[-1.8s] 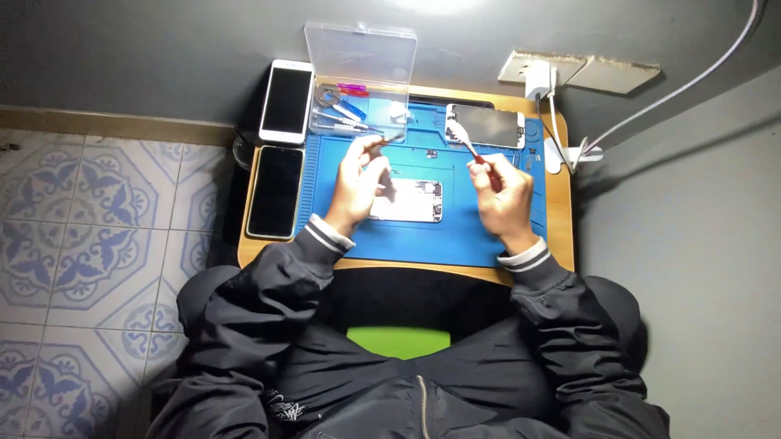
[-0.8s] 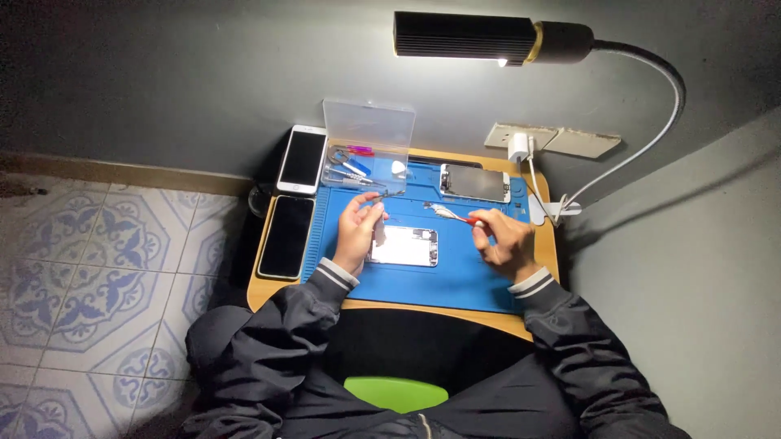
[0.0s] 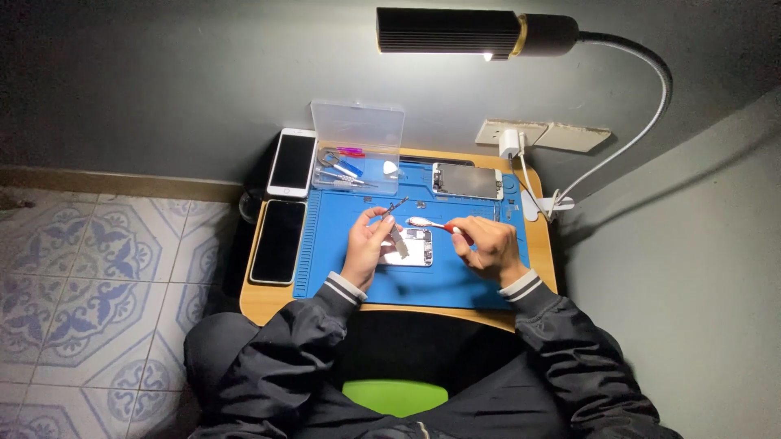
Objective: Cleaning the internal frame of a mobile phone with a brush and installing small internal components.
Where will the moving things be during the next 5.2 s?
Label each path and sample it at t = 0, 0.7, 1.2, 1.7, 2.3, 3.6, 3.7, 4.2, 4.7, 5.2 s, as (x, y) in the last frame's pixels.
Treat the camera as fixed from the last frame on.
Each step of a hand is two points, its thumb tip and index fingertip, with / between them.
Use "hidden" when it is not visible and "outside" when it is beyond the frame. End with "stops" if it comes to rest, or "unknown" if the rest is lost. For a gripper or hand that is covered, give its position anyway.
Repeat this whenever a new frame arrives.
red and white toothbrush: (447, 228) (430, 234) (434, 233) (430, 231) (424, 247) (613, 281) (615, 282) (628, 298) (629, 281) (432, 234)
phone logic board: (395, 233) (394, 225) (393, 222) (393, 231) (396, 242) (256, 278) (256, 276) (257, 284) (265, 264) (385, 229)
left hand: (391, 218)/(385, 211) (392, 216)/(394, 205) (387, 213)/(391, 201) (391, 216)/(396, 203) (392, 227)/(396, 217) (249, 267)/(246, 256) (248, 266)/(243, 255) (246, 273)/(241, 263) (254, 254)/(249, 244) (381, 223)/(375, 198)
right hand: (453, 231)/(451, 230) (439, 237)/(430, 231) (442, 236)/(434, 232) (439, 234)/(430, 230) (433, 249)/(426, 246) (603, 296)/(589, 305) (603, 299)/(588, 306) (614, 316)/(596, 325) (613, 296)/(597, 303) (436, 242)/(435, 233)

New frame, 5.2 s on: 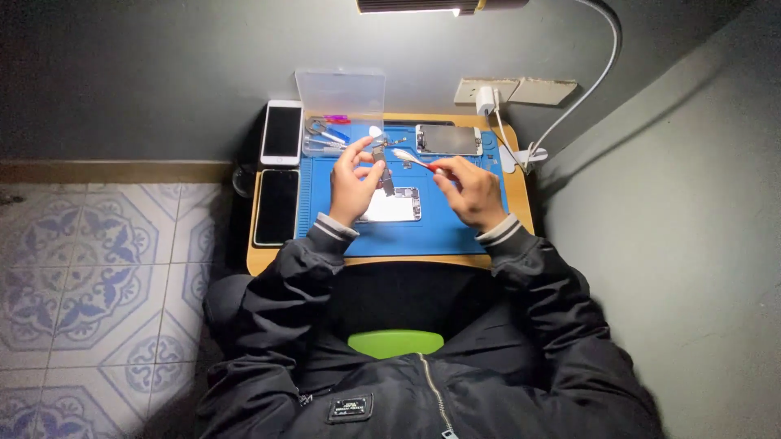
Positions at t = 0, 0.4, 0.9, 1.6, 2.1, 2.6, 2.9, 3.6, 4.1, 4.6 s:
red and white toothbrush: (430, 167) (426, 151) (421, 152) (421, 154) (425, 150) (421, 153) (429, 148) (436, 138) (430, 140) (431, 143)
phone logic board: (383, 169) (398, 167) (398, 170) (399, 167) (399, 165) (399, 167) (394, 168) (395, 165) (392, 151) (394, 153)
left hand: (379, 164)/(371, 139) (392, 156)/(386, 139) (395, 164)/(387, 151) (391, 158)/(386, 149) (392, 156)/(387, 147) (394, 156)/(388, 146) (394, 156)/(390, 142) (397, 161)/(396, 137) (400, 161)/(390, 126) (399, 162)/(386, 131)
right hand: (434, 174)/(433, 166) (426, 161)/(425, 147) (423, 162)/(421, 148) (424, 163)/(421, 154) (428, 157)/(424, 150) (423, 161)/(419, 152) (431, 156)/(429, 145) (443, 146)/(437, 142) (436, 149)/(432, 140) (437, 150)/(435, 143)

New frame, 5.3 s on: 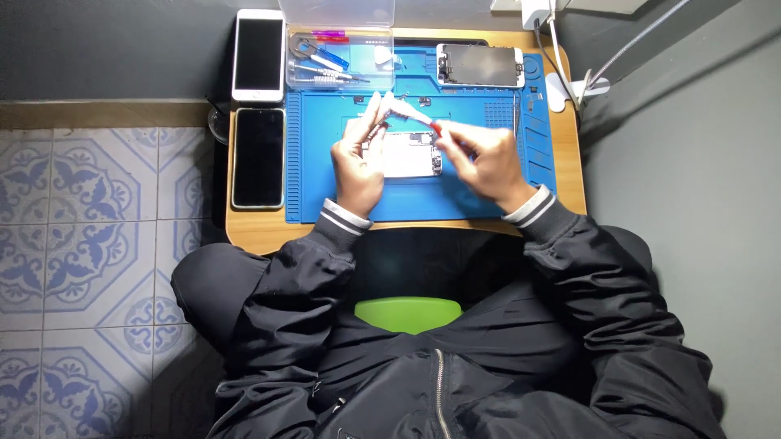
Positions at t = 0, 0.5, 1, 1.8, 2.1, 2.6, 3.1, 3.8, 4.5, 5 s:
red and white toothbrush: (434, 127) (428, 132) (431, 131) (427, 137) (428, 137) (428, 141) (425, 142) (428, 140) (436, 129) (428, 144)
left hand: (385, 132)/(384, 99) (383, 133)/(375, 96) (380, 134)/(366, 93) (381, 127)/(365, 94) (392, 123)/(384, 111) (390, 124)/(384, 123) (382, 125)/(380, 127) (388, 128)/(383, 137) stops
right hand: (439, 138)/(436, 129) (434, 142)/(433, 132) (437, 139)/(437, 131) (435, 147)/(431, 138) (433, 147)/(426, 140) (434, 153)/(424, 147) (433, 154)/(423, 145) (434, 150)/(427, 146) (441, 139)/(437, 140) (432, 152)/(430, 155)

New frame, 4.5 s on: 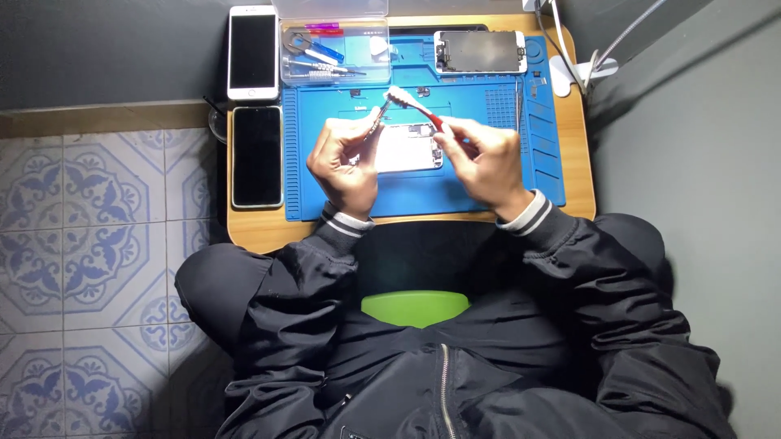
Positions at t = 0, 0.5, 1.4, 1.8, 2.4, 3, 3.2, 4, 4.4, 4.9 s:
red and white toothbrush: (434, 119) (426, 135) (468, 103) (477, 92) (455, 110) (433, 131) (437, 127) (436, 134) (432, 123) (446, 130)
phone logic board: (373, 127) (375, 131) (435, 141) (447, 145) (402, 141) (385, 143) (387, 140) (388, 147) (388, 139) (407, 146)
left hand: (382, 120)/(375, 129) (382, 123)/(378, 132) (428, 163)/(436, 171) (445, 198)/(411, 101) (404, 206)/(383, 89) (380, 196)/(372, 93) (380, 193)/(364, 90) (388, 203)/(355, 90) (387, 194)/(354, 84) (409, 198)/(379, 93)
right hand: (440, 129)/(436, 131) (431, 143)/(429, 147) (445, 126)/(449, 144) (455, 118)/(460, 143) (463, 119)/(442, 142) (438, 139)/(439, 160) (440, 137)/(435, 131) (443, 149)/(436, 150) (448, 152)/(426, 113) (456, 150)/(448, 124)

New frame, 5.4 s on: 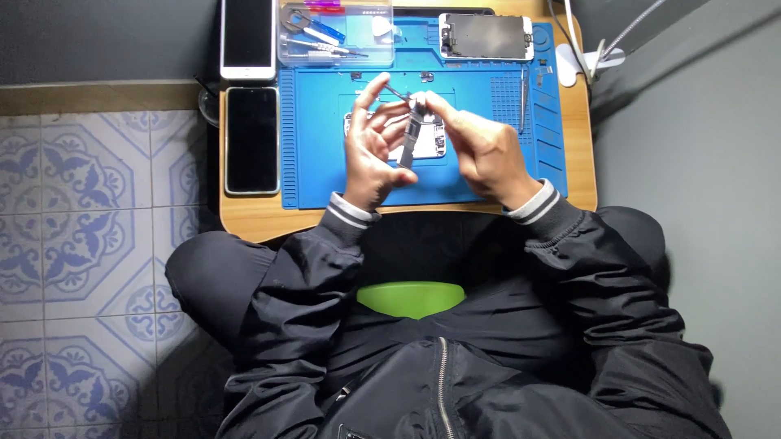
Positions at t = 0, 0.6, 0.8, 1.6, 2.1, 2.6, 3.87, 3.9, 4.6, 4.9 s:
red and white toothbrush: (447, 119) (441, 131) (440, 131) (441, 132) (444, 123) (448, 121) (444, 142) (443, 144) (448, 127) (447, 126)
phone logic board: (411, 134) (407, 138) (406, 138) (400, 134) (402, 133) (413, 135) (376, 147) (376, 147) (411, 136) (411, 140)
left hand: (414, 186)/(383, 76) (402, 198)/(379, 79) (405, 196)/(379, 78) (390, 189)/(360, 71) (390, 188)/(367, 73) (400, 190)/(379, 76) (328, 107)/(415, 114) (327, 106)/(415, 113) (410, 184)/(378, 72) (411, 195)/(379, 77)
right hand: (455, 136)/(430, 98) (442, 143)/(415, 112) (441, 146)/(418, 115) (446, 156)/(419, 114) (451, 144)/(424, 102) (452, 139)/(428, 97) (459, 144)/(423, 130) (456, 150)/(421, 138) (452, 145)/(430, 107) (452, 146)/(430, 107)

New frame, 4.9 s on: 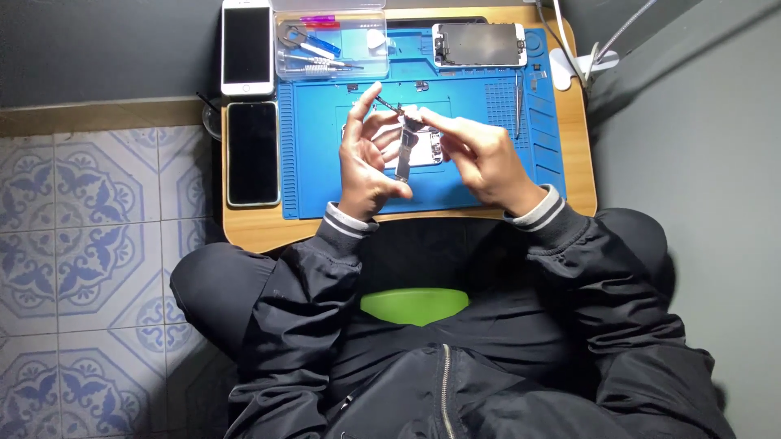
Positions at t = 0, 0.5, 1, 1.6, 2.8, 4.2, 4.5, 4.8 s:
red and white toothbrush: (442, 130) (429, 157) (432, 178) (432, 179) (447, 128) (430, 155) (436, 148) (439, 162)
phone logic board: (406, 146) (393, 142) (383, 138) (386, 143) (413, 146) (397, 138) (395, 139) (390, 134)
left hand: (408, 200)/(373, 85) (402, 204)/(353, 88) (400, 203)/(341, 90) (406, 211)/(342, 88) (403, 203)/(378, 91) (388, 126)/(376, 100) stops
right hand: (449, 150)/(424, 113) (454, 186)/(412, 158) (451, 194)/(412, 172) (431, 182)/(411, 172) (453, 143)/(424, 108) (430, 166)/(426, 158) (439, 162)/(432, 152) (444, 168)/(435, 162)

